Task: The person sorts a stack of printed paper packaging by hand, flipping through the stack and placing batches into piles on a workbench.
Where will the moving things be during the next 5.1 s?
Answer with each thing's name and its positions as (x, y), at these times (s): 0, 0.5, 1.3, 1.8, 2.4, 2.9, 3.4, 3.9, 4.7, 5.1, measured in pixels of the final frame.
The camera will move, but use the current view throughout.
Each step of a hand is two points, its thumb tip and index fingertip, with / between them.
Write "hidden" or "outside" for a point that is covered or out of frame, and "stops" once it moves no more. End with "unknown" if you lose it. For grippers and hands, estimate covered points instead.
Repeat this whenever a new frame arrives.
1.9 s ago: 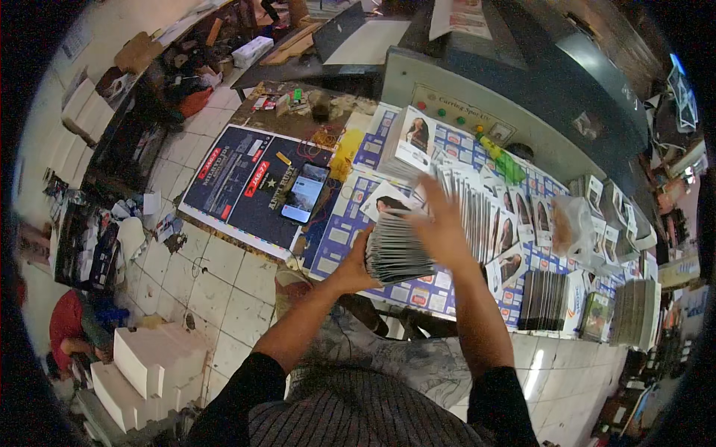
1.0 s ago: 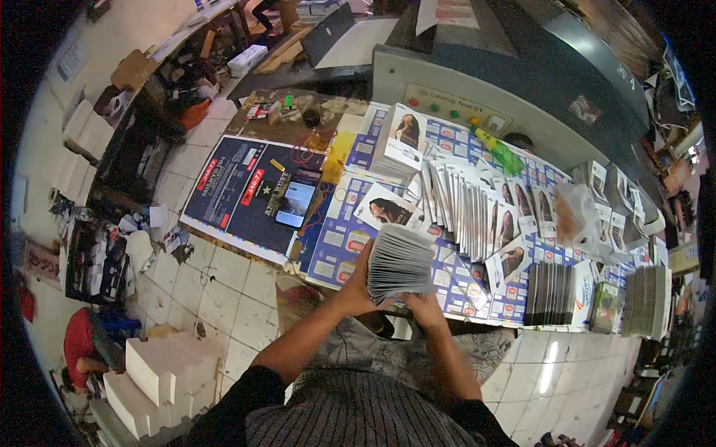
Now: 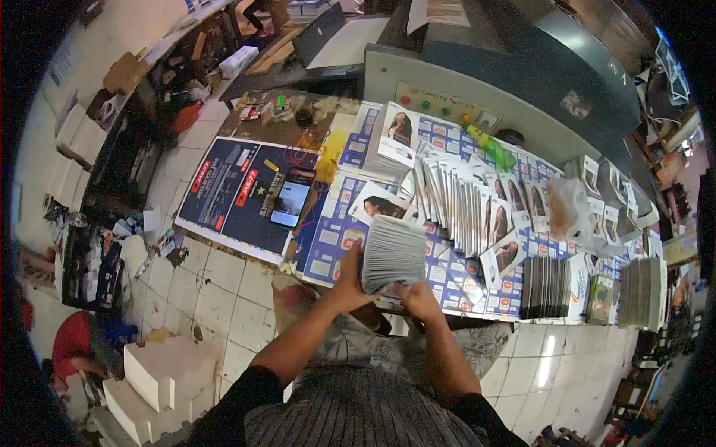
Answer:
stack of printed paper packaging: (394, 254) (349, 268) (340, 263) (347, 253) (348, 252) (353, 252) (353, 254) (361, 246) (384, 238) (395, 234)
white paper package with woman's portrait: (381, 207) (381, 211) (350, 260) hidden hidden hidden hidden hidden hidden hidden
small batch of white portrait packaging: (503, 258) (503, 258) (503, 258) (499, 251) (482, 246) (476, 251) (479, 252) (383, 277) hidden hidden
left hand: (381, 292)/(355, 244) (346, 273)/(336, 265) (333, 257)/(338, 256) (345, 255)/(342, 246) (347, 255)/(344, 246) (352, 255)/(349, 247) (353, 256)/(347, 246) (351, 242)/(353, 244) (375, 257)/(366, 219) (387, 284)/(362, 216)
right hand: (390, 286)/(399, 265) (383, 208)/(396, 192) (348, 257)/(361, 236) (486, 246)/(512, 250) (471, 228)/(495, 226) (477, 228)/(494, 234) (486, 228)/(487, 219) (379, 255)/(384, 244) (389, 241)/(403, 219) (389, 271)/(416, 227)

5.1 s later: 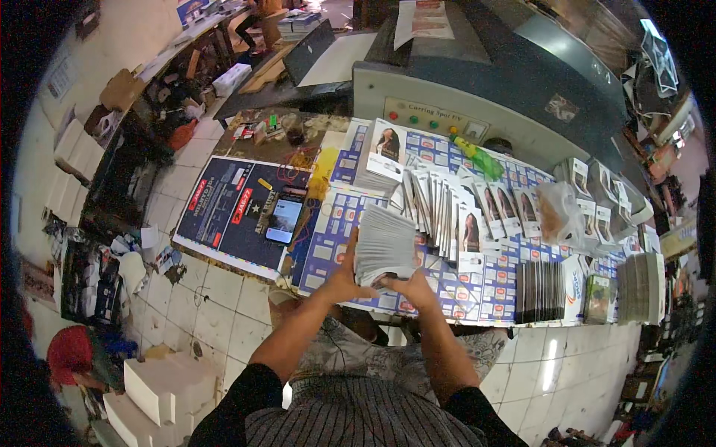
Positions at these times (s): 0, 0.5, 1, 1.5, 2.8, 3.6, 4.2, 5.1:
stack of printed paper packaging: (385, 246) (389, 247) (391, 239) (392, 249) (380, 251) (374, 258) (364, 254) (377, 265)
left hand: (379, 295)/(352, 230) (379, 289)/(361, 235) (383, 291)/(369, 230) (388, 289)/(374, 232) (371, 279)/(378, 225) (371, 272)/(368, 230) (356, 263)/(331, 232) (374, 295)/(365, 259)
right hand: (380, 282)/(405, 238) (387, 287)/(403, 239) (364, 312)/(375, 254) (366, 299)/(383, 220) (372, 269)/(391, 228) (383, 274)/(382, 240) (377, 272)/(385, 244) (374, 303)/(399, 248)

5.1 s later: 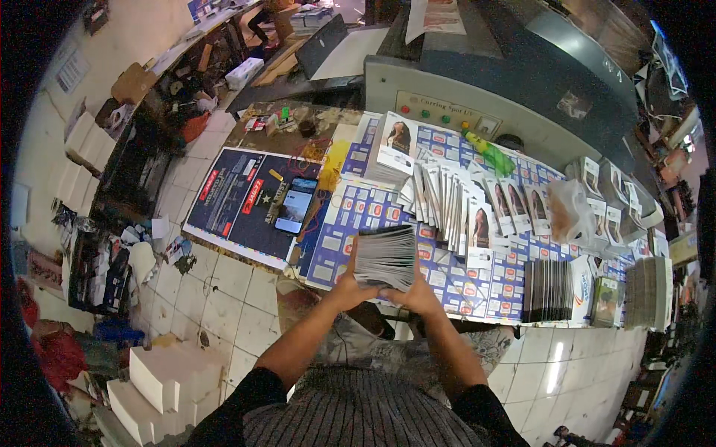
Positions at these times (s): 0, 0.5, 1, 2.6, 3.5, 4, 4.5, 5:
stack of printed paper packaging: (385, 257) (384, 249) (394, 247) (400, 247) (370, 254) stops
left hand: (382, 287)/(373, 251) (386, 282)/(357, 234) (391, 276)/(368, 232) (391, 262)/(373, 240) (368, 265)/(363, 253) (376, 259)/(370, 253) stops
right hand: (380, 295)/(408, 241) (396, 281)/(411, 230) (432, 248)/(418, 234) (430, 237)/(412, 232) (346, 242)/(361, 206) (358, 228)/(373, 200) (366, 248)/(381, 223) (362, 270)/(375, 246)

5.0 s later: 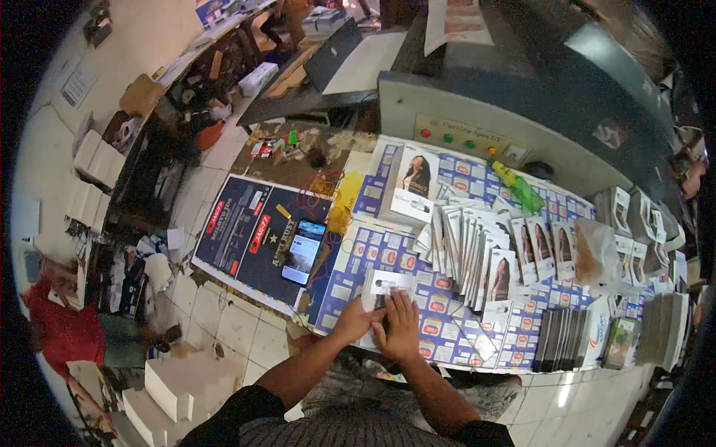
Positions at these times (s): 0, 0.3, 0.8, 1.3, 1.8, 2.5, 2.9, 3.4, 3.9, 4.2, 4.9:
stack of printed paper packaging: (387, 302) (383, 304) (401, 297) (404, 302) (413, 305) (395, 310) (388, 318) (388, 317) (385, 315) (384, 322) (390, 319)
left hand: (387, 304)/(386, 294) (382, 302)/(384, 291) (392, 310)/(388, 291) (394, 323)/(397, 304) (399, 330)/(394, 294) (391, 308)/(380, 293) (401, 277)/(401, 252) (392, 277)/(386, 250) (392, 312)/(387, 285) (396, 319)/(389, 290) (394, 313)/(385, 283)
right hand: (375, 319)/(390, 293) (394, 305)/(423, 282) (406, 321)/(424, 296) (400, 334)/(438, 292) (406, 342)/(438, 301) (399, 316)/(407, 312) (398, 325)/(406, 319) (395, 324)/(405, 317) (379, 309)/(400, 289) (367, 298)/(381, 263) (363, 336)/(375, 296)

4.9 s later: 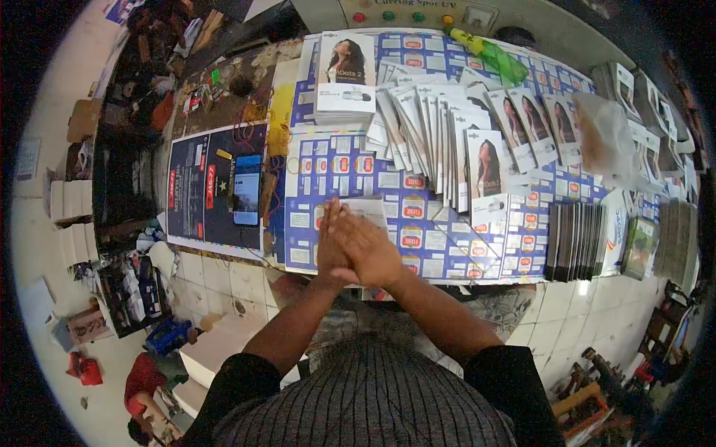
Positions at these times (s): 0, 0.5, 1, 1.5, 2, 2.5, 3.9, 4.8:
stack of printed paper packaging: (358, 240) (358, 246) (360, 240) (361, 236) (377, 249) (386, 263) (377, 229) (377, 235)
left hand: (365, 231)/(344, 200) (358, 234)/(342, 205) (352, 228)/(342, 203) (356, 218)/(344, 188) (358, 236)/(354, 206) (360, 250)/(363, 226) (351, 227)/(334, 207) (348, 259)/(315, 208)
right hand: (330, 269)/(331, 220) (333, 194)/(345, 160) (361, 240)/(365, 215) (377, 253)/(403, 230) (383, 272)/(381, 264) (414, 268)/(416, 249) (402, 243)/(401, 225) (402, 253)/(417, 203)

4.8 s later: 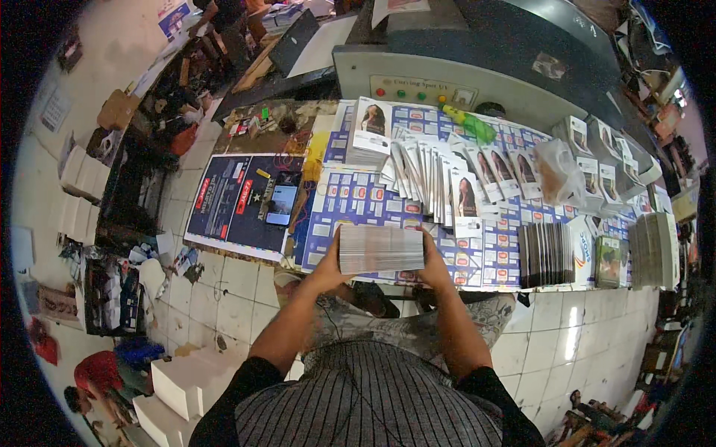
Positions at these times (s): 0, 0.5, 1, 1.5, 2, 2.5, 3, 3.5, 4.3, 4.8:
stack of printed paper packaging: (381, 248) (382, 243) (387, 231) (387, 237) (390, 230) (391, 236) (393, 246) (395, 241) (384, 237) (395, 249)
left hand: (356, 267)/(334, 223) (392, 259)/(396, 221) (378, 233)/(369, 219) (382, 250)/(366, 215) (386, 250)/(369, 213) (385, 263)/(368, 221) (385, 269)/(363, 230) (382, 251)/(378, 227) (372, 248)/(376, 224) (382, 262)/(375, 243)
right hand: (401, 265)/(414, 225) (408, 250)/(408, 236) (394, 245)/(398, 224) (392, 251)/(409, 215) (390, 249)/(411, 215) (393, 263)/(412, 229) (394, 266)/(409, 240) (397, 262)/(402, 252) (393, 270)/(395, 237) (404, 262)/(415, 237)

